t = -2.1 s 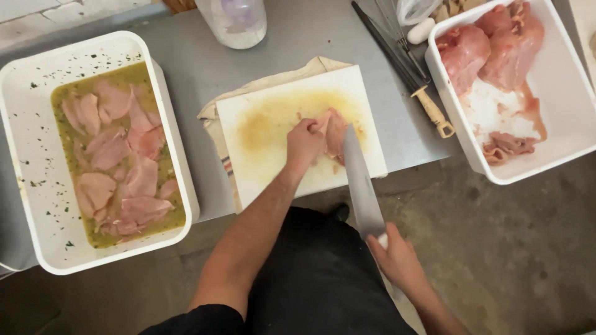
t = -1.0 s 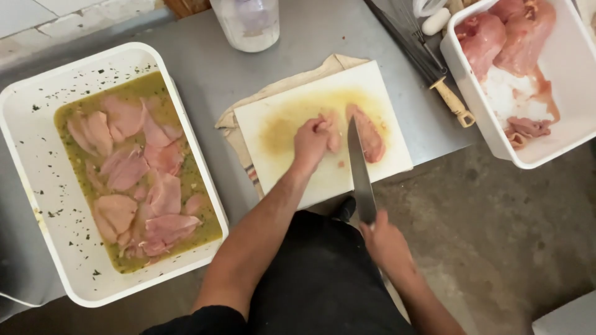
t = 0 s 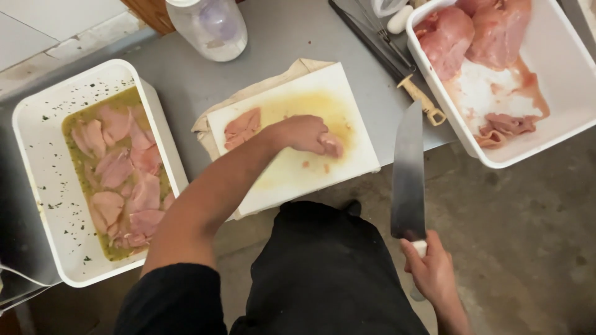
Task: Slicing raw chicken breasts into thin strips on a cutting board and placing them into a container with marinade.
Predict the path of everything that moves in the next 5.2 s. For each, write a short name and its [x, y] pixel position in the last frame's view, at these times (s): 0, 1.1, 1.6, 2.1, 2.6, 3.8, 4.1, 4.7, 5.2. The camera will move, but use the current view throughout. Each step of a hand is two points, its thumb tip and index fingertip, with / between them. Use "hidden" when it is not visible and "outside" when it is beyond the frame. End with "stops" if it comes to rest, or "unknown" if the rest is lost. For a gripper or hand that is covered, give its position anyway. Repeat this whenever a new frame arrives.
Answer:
large white-handled chef's knife: [408, 195] [330, 140] [323, 155] [308, 185] [298, 214] [301, 181] [284, 176] [325, 206] [333, 144]
raw chicken breast portion: [330, 144] [298, 153] [299, 155] [306, 151] [306, 154] [291, 157] [291, 157] [291, 157] [298, 153]
thin raw chicken slice: hidden hidden hidden hidden hidden [272, 148] [267, 148] [248, 148] [252, 168]
left hand: [335, 152]/[318, 147] [311, 174]/[310, 144] [319, 179]/[309, 141] [318, 183]/[308, 141] [318, 183]/[309, 144] [272, 142]/[273, 142] [263, 137]/[262, 136] [252, 172]/[257, 167] [309, 173]/[305, 147]
right hand: [405, 240]/[416, 248] [321, 164]/[332, 173] [313, 178]/[329, 189] [298, 206]/[317, 211] [293, 240]/[314, 236] [295, 213]/[310, 217] [282, 205]/[296, 208] [318, 241]/[330, 248] [325, 167]/[341, 171]

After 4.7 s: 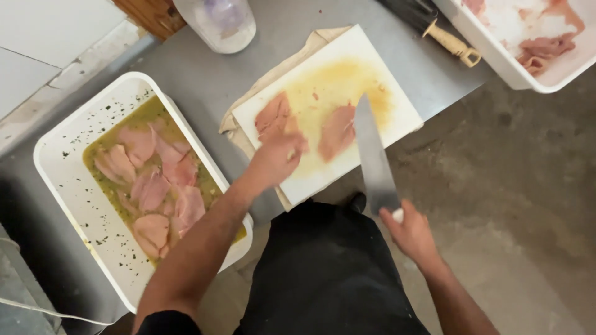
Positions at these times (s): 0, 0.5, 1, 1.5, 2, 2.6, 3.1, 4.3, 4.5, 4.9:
large white-handled chef's knife: [378, 174] [371, 109] [368, 125] [364, 161] [384, 214] [340, 137] [366, 199] [410, 172] [381, 144] [371, 145]
raw chicken breast portion: [337, 131] [345, 125] [349, 124] [353, 119] [348, 123] [344, 125] [344, 125] [352, 121] [347, 131] [347, 134]
thin raw chicken slice: [292, 132] [306, 155] stops
thin raw chicken slice: hidden hidden hidden hidden hidden [312, 133] [304, 124] [299, 141] stops
left hand: [301, 156]/[305, 150] [360, 142]/[350, 117] [376, 141]/[356, 105] [379, 144]/[356, 103] [343, 125]/[345, 109] [300, 126]/[301, 123] [296, 118]/[296, 121] [350, 114]/[345, 113] [344, 139]/[334, 133] [361, 150]/[340, 122]
right hand: [382, 210]/[394, 215] [370, 135]/[383, 136] [366, 154]/[382, 157] [362, 185]/[378, 180] [398, 241]/[404, 234] [341, 169]/[358, 166] [376, 231]/[392, 231] [408, 207]/[415, 211] [378, 174]/[389, 181] [366, 171]/[375, 178]

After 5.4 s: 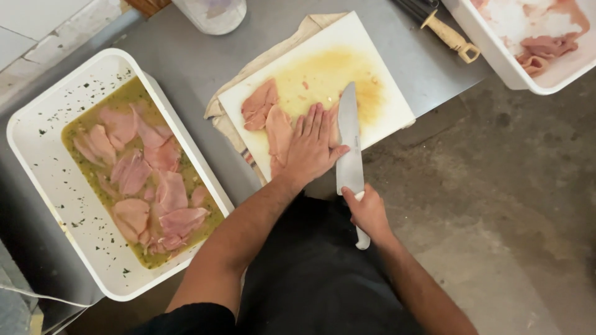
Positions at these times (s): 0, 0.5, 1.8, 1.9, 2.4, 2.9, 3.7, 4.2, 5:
large white-handled chef's knife: [350, 163] [348, 182] [377, 204] [366, 188] [358, 190] [383, 217] [411, 208] [397, 186] [380, 175]
raw chicken breast portion: [331, 126] [332, 129] [333, 130] [328, 129] [330, 124] [332, 128] [287, 135] [288, 129] [184, 188]
thin raw chicken slice: [277, 166] [277, 166] [277, 166] hidden hidden hidden hidden [283, 146] [169, 201]
thin raw chicken slice: [278, 131] [278, 131] [278, 131] [278, 131] [278, 131] [278, 131] [277, 135] [276, 137] [160, 203]
left hand: [349, 149]/[326, 113] [350, 153]/[324, 113] [322, 126]/[318, 128] [318, 127]/[311, 130] [316, 131]/[309, 131] [316, 137]/[316, 129] [285, 151]/[282, 137] [289, 136]/[275, 126] [176, 202]/[172, 192]
right hand: [342, 189]/[353, 201] [341, 207]/[354, 215] [384, 238]/[390, 236] [367, 217]/[375, 216] [356, 217]/[368, 223] [389, 247]/[393, 239] [412, 239]/[420, 248] [406, 224]/[419, 236] [387, 212]/[402, 227]

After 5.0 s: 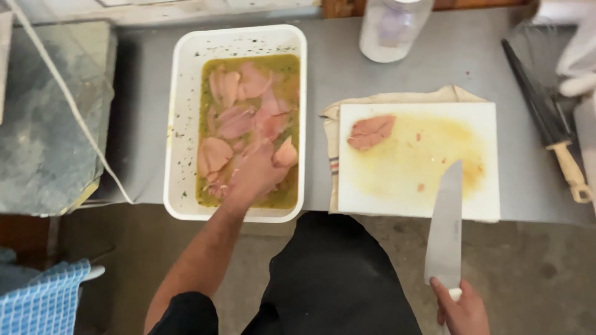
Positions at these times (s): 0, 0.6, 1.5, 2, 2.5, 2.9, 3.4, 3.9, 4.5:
large white-handled chef's knife: [445, 244] [467, 281] [449, 237] [411, 192] [410, 194] [411, 210] [426, 228] [419, 242] [432, 275]
small raw chicken piece: [372, 132] [379, 128] [394, 179] [390, 173] [391, 172] [400, 172] [404, 169] [404, 170] [404, 174]
raw chicken breast portion: [285, 154] [282, 174] stops
left hand: [285, 160]/[282, 152] [390, 129]/[387, 131] [402, 159]/[412, 153] [399, 172]/[401, 149] [419, 192]/[398, 152] [419, 193]/[396, 151] [417, 193]/[395, 153] [418, 194]/[395, 154] [399, 172]/[400, 155]
right hand: [435, 279]/[439, 301] [445, 313]/[445, 329] [435, 277]/[432, 283] [405, 219]/[411, 239] [409, 220]/[413, 239] [412, 235]/[420, 253] [429, 252]/[444, 264] [425, 265]/[441, 269] [440, 304]/[449, 320]

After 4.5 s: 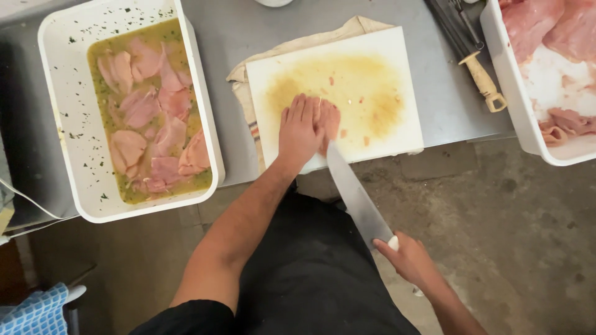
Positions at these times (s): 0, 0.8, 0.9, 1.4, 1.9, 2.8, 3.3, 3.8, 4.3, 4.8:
large white-handled chef's knife: [367, 214] [344, 177] [341, 174] [330, 137] [335, 163] [386, 219] [378, 193] [357, 187] [411, 212] [555, 246]
small raw chicken piece: [328, 121] [326, 119] [326, 119] [317, 123] [325, 120] [320, 130] [226, 99] [161, 52] hidden hidden
left hand: [317, 119]/[313, 101] [309, 118]/[312, 114] [308, 118]/[312, 110] [304, 118]/[304, 105] [304, 113]/[303, 111] [321, 120]/[319, 126] [225, 94]/[218, 93] [167, 43]/[169, 53] [346, 21]/[348, 8] [522, 18]/outside
right hand: [375, 239]/[388, 251] [349, 203]/[366, 214] [347, 201]/[365, 210] [330, 165]/[351, 171] [338, 189]/[358, 198] [382, 247]/[385, 267] [372, 228]/[377, 250] [349, 218]/[353, 241] [395, 242]/[390, 260] [525, 275]/[516, 282]

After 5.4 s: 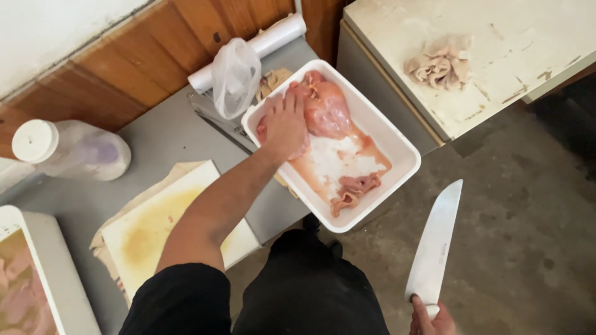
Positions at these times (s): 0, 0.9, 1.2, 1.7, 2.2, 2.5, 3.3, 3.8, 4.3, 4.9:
large white-handled chef's knife: [431, 261] [431, 228] [443, 233] [406, 214] [321, 210] [241, 237] [163, 239] [168, 239] [162, 225] [192, 259]
whole raw chicken breast: [328, 111] [330, 119] [283, 132] [186, 211] [174, 233] [184, 228] [191, 226] stops
left hand: [301, 124]/[301, 96] [324, 122]/[331, 120] [271, 149]/[266, 138] [167, 218]/[181, 212] [139, 235]/[139, 232] [161, 227]/[150, 216] [181, 230]/[160, 218] [175, 232]/[157, 224] stops
right hand: [415, 298]/[414, 310] [406, 264]/[403, 275] [415, 270]/[408, 283] [395, 262]/[395, 275] [321, 265]/[326, 278] [246, 289]/[253, 301] [181, 264]/[194, 246] [180, 261]/[201, 255] [173, 247]/[190, 228] [208, 290]/[219, 284]

